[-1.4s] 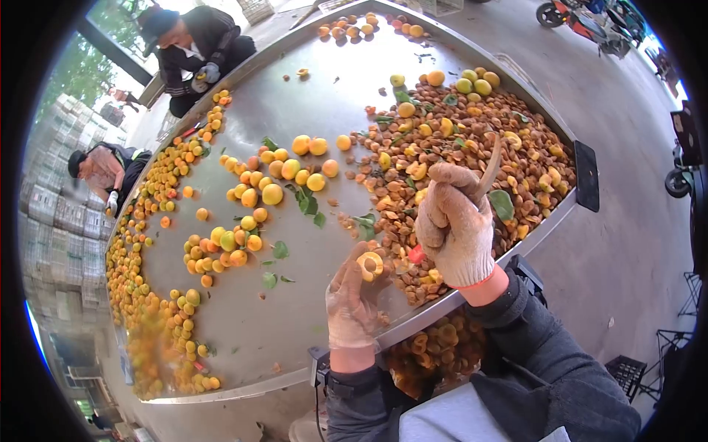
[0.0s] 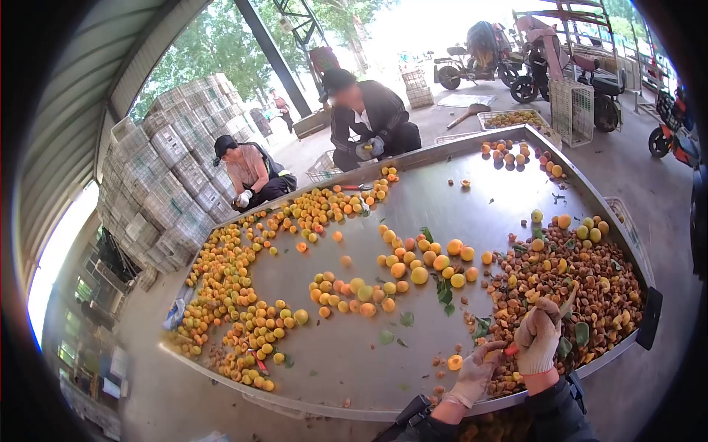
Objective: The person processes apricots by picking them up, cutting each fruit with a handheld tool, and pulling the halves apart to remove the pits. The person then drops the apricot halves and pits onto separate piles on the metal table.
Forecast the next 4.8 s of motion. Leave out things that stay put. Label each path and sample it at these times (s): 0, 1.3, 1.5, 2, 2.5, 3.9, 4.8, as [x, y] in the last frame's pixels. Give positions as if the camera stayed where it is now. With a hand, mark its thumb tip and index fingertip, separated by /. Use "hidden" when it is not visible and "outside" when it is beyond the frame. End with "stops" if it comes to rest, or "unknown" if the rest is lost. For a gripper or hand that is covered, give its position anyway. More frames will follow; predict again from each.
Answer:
red-handled knife: [550, 320] [487, 344] [482, 354] [523, 324] [553, 303] [483, 354] [486, 356]
orange apricot half: hidden [467, 347] [464, 347] [499, 390] hidden hidden hidden
yellow apricot: [458, 281] [458, 281] [458, 281] [458, 281] [455, 274] [468, 333] [479, 343]
left hand: [501, 354]/[503, 344] [462, 338]/[469, 329] [457, 338]/[466, 329] [495, 380]/[505, 359] [463, 284]/[460, 273] [470, 341]/[456, 315] [489, 350]/[480, 330]
right hand: [540, 308]/[541, 301] [486, 348]/[489, 340] [484, 349]/[482, 340] [510, 325]/[510, 319] [538, 299]/[533, 296] [476, 359]/[470, 349] [481, 362]/[480, 357]

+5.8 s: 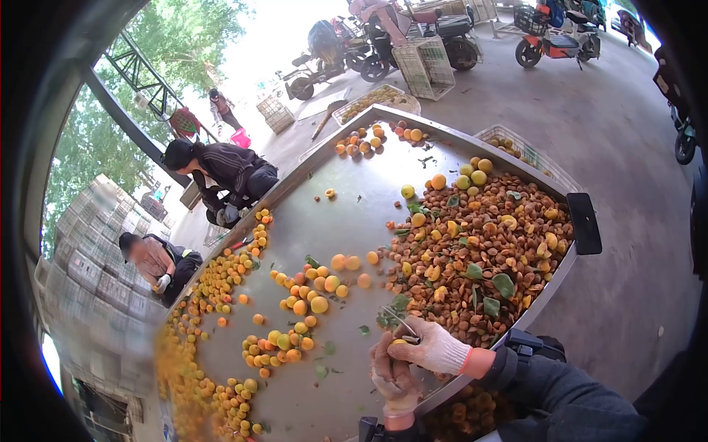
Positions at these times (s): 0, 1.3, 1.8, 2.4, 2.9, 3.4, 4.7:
red-handled knife: [409, 330] [464, 276] [481, 273] [442, 309] [402, 338] [395, 356] [421, 318]
yellow apricot: [398, 346] hidden [426, 343] [415, 361] [371, 350] [388, 361] hidden
left hand: [403, 354]/[388, 334] [432, 340]/[426, 329] [417, 334]/[413, 321] [414, 352]/[415, 342] [363, 351]/[363, 336] [372, 350]/[380, 335] [399, 369]/[388, 360]
right hand: [394, 348]/[399, 338] [441, 279]/[436, 272] [459, 269]/[457, 261] [426, 297]/[423, 290] [391, 341]/[381, 332] [399, 362]/[387, 351] [417, 323]/[412, 305]

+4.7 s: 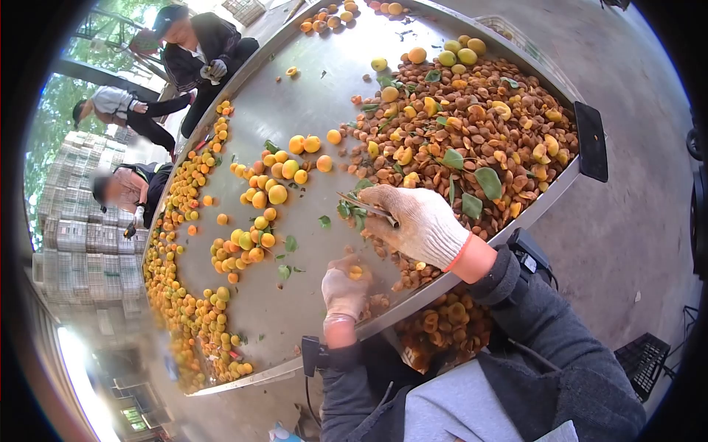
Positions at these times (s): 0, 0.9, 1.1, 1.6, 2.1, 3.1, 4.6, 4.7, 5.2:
red-handled knife: [379, 214] [402, 193] [371, 220] [356, 260] [361, 268] [359, 266] [359, 264] [358, 265] [355, 257]
orange apricot: [257, 254] [257, 254] [256, 254] [298, 254] [328, 256] stops
left hand: [363, 271]/[350, 259] [262, 268]/[248, 264] [262, 257]/[244, 253] [302, 267]/[291, 240] [338, 269]/[320, 241] [343, 264]/[315, 241] [343, 267]/[308, 242] [344, 267]/[311, 243] [335, 261]/[311, 236]
right hand: [374, 220]/[368, 197] [388, 161]/[376, 162] [353, 227]/[348, 224] [350, 271]/[340, 262] [356, 279]/[348, 269] [349, 278]/[344, 269] [349, 269]/[341, 264] [347, 279]/[341, 278] [354, 280]/[347, 276]

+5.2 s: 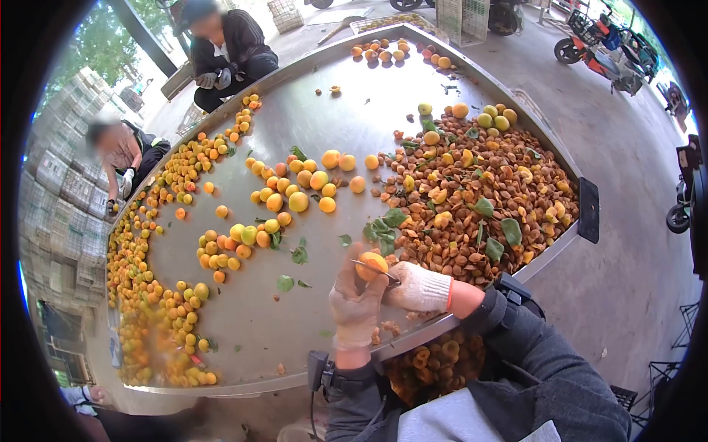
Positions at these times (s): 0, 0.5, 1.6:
red-handled knife: [391, 277] [412, 248] [413, 253]
orange apricot: [372, 266] [391, 266] [376, 277]
left hand: [383, 274]/[358, 246] [397, 276]/[393, 255] [345, 274]/[352, 256]
right hand: [386, 300]/[376, 295] [390, 253]/[391, 251] [389, 260]/[387, 259]

